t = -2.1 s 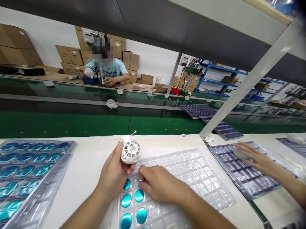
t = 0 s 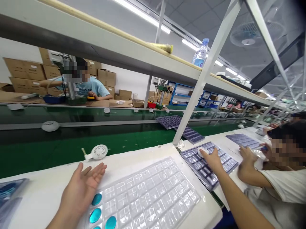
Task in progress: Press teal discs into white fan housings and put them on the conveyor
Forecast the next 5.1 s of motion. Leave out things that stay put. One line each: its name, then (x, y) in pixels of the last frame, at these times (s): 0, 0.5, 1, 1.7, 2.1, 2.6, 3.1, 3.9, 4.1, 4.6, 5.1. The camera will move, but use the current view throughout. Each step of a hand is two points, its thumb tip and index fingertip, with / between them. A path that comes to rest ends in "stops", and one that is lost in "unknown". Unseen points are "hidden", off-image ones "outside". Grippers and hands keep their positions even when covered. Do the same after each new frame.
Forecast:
white fan housing: (203, 151) (140, 172) (97, 169) (114, 180) (116, 181) (119, 188) (115, 178) (43, 140) stops
white fan housing: hidden hidden hidden hidden (200, 153) (200, 153) (200, 153) (170, 155) (123, 178) (104, 175) (110, 178)
teal disc: (111, 223) (111, 223) outside (121, 183) (121, 184) (117, 199) (113, 178) hidden hidden hidden hidden
teal disc: outside outside outside outside outside outside outside outside outside outside (120, 179)
left hand: (87, 164)/(93, 161) (113, 170)/(125, 170) (93, 166)/(103, 163) (113, 176)/(116, 167) (118, 180)/(118, 168) (117, 186)/(120, 172) (110, 169)/(116, 168) (117, 172)/(124, 172) (119, 175)/(129, 168) (102, 169)/(112, 164) (110, 172)/(117, 162)
right hand: (203, 148)/(211, 145) (144, 176)/(156, 147) outside (124, 183)/(126, 182) (123, 184)/(127, 179) (116, 195)/(114, 177) (127, 176)/(129, 159) (170, 159)/(180, 144) (125, 187)/(140, 154) outside (123, 179)/(125, 176)

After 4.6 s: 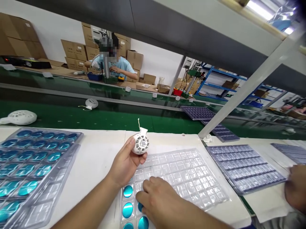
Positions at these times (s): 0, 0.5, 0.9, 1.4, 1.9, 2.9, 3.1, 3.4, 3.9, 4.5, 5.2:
white fan housing: (140, 144) (145, 147) (147, 148) (148, 148) (155, 157) (105, 120) stops
white fan housing: hidden hidden hidden hidden (240, 152) (240, 152) (236, 146) (164, 156) (143, 148) (151, 158) (155, 159)
teal disc: (141, 207) (151, 152) (151, 152) (151, 154) (150, 163) (108, 128) (101, 121) hidden hidden hidden hidden
teal disc: (143, 223) (143, 223) (143, 223) (143, 223) (143, 223) (143, 223) (143, 223) (143, 223) outside (158, 164) (157, 162)
left hand: (135, 138)/(142, 137) (142, 143)/(146, 136) (143, 145)/(147, 137) (147, 149)/(147, 138) (154, 162)/(154, 149) unknown
right hand: (142, 212)/(143, 208) (153, 152)/(155, 150) (152, 153)/(154, 153) (152, 154)/(154, 152) (154, 161)/(147, 153) (238, 143)/(245, 141) (229, 141)/(238, 138) (156, 164)/(171, 137) outside/(139, 226) (161, 165)/(162, 163) (158, 164)/(163, 157)

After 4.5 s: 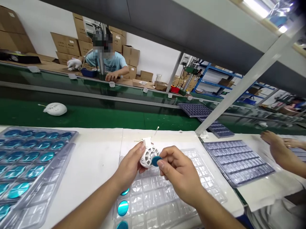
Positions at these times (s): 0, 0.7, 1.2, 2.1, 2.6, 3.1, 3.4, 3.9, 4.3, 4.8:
white fan housing: (149, 155) (153, 156) (158, 160) (137, 139) (117, 121) stops
white fan housing: hidden hidden hidden hidden hidden hidden hidden hidden (226, 146) (181, 155)
teal disc: (156, 161) (155, 159) (150, 168) (132, 134) hidden hidden hidden hidden hidden hidden
teal disc: (122, 226) (122, 226) (122, 226) (122, 226) (122, 226) (122, 226) (135, 224) (197, 202) (187, 185) (187, 185)
teal disc: (123, 208) (123, 208) (123, 208) (123, 208) (123, 208) (123, 208) (130, 206) (194, 209) (179, 193) (179, 193)
teal disc: (125, 191) (125, 191) (125, 191) (125, 191) (125, 191) (125, 191) (125, 191) (184, 214) (170, 197) (170, 197)
clear plastic tray: (168, 185) (168, 185) (168, 185) (168, 185) (168, 185) (168, 185) (159, 183) (161, 168) (154, 157) (154, 157)
left hand: (146, 144)/(149, 153) (152, 155)/(154, 143) (149, 159)/(153, 147) (132, 135)/(135, 136) (131, 137)/(133, 137) (134, 136)/(136, 138) (140, 145)/(139, 146) (147, 171)/(151, 154) (140, 152)/(140, 144) (160, 155)/(165, 155)
right hand: (158, 161)/(159, 160) (155, 161)/(160, 154) (145, 169)/(148, 145) (158, 145)/(156, 140) unknown

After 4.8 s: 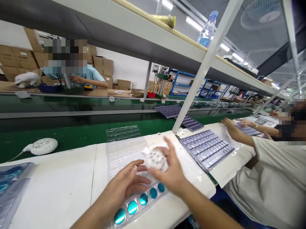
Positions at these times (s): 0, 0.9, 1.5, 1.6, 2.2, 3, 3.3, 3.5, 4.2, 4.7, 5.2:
white fan housing: (156, 160) (132, 172) (131, 175) (131, 176) (121, 176) (58, 140) stops
white fan housing: hidden hidden hidden hidden hidden hidden hidden (201, 139) (175, 147) (124, 163) (129, 168)
teal disc: (162, 187) (142, 178) (136, 178) (135, 177) (121, 179) (49, 135) (49, 135) (49, 135) hidden hidden hidden
teal disc: (153, 193) (153, 193) (153, 193) (153, 193) (153, 193) (153, 193) (153, 193) (153, 193) (153, 193) (154, 192) (142, 182)
left hand: (135, 165)/(142, 163) (131, 162)/(136, 160) (134, 167)/(138, 165) (137, 170)/(140, 168) (120, 165)/(125, 162) (78, 155)/(93, 148) (88, 154)/(99, 150) (99, 155)/(106, 152) (130, 164)/(136, 172) (118, 158)/(128, 157) (123, 162)/(127, 155)
right hand: (152, 166)/(166, 138) (146, 180)/(149, 181) (140, 178)/(141, 180) (139, 178)/(143, 170) (129, 178)/(131, 156) (164, 163)/(162, 162) (174, 156)/(173, 155) (197, 147)/(198, 146) (172, 151)/(184, 137) (159, 192)/(156, 191) (146, 184)/(146, 184)

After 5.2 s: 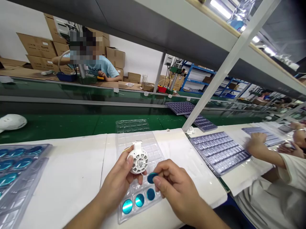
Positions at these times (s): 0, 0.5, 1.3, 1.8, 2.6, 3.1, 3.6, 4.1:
white fan housing: (138, 161) (138, 165) (136, 176) (133, 172) (114, 151) (67, 131) stops
teal disc: (153, 178) (138, 171) (134, 185) (132, 179) (110, 148) (90, 140) (71, 132) hidden
left hand: (133, 154)/(136, 148) (135, 159)/(136, 150) (134, 174)/(136, 157) (132, 165)/(136, 155) (113, 146)/(119, 147) (109, 144)/(117, 145) (116, 145)/(122, 152) (118, 146)/(123, 154)
right hand: (155, 180)/(155, 180) (146, 171)/(140, 171) (134, 191)/(131, 160) (133, 178)/(131, 159) (174, 153)/(168, 147) (178, 155)/(177, 156) (175, 160)/(176, 160) (173, 161)/(173, 161)

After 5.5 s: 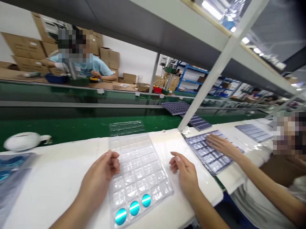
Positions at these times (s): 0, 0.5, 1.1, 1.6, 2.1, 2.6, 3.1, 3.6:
white fan housing: hidden (214, 137) (194, 135) (128, 166) (131, 171) (131, 175) (132, 176) (127, 177)
teal disc: (146, 200) (146, 200) (146, 200) (146, 202) (148, 187) (136, 179) (137, 179) (132, 180)
right hand: (178, 156)/(172, 154) (216, 141)/(219, 140) (188, 140)/(202, 130) (150, 193)/(150, 199) (148, 189)/(152, 190) (142, 178)/(138, 179) (142, 179)/(138, 180) (136, 179)/(141, 164)

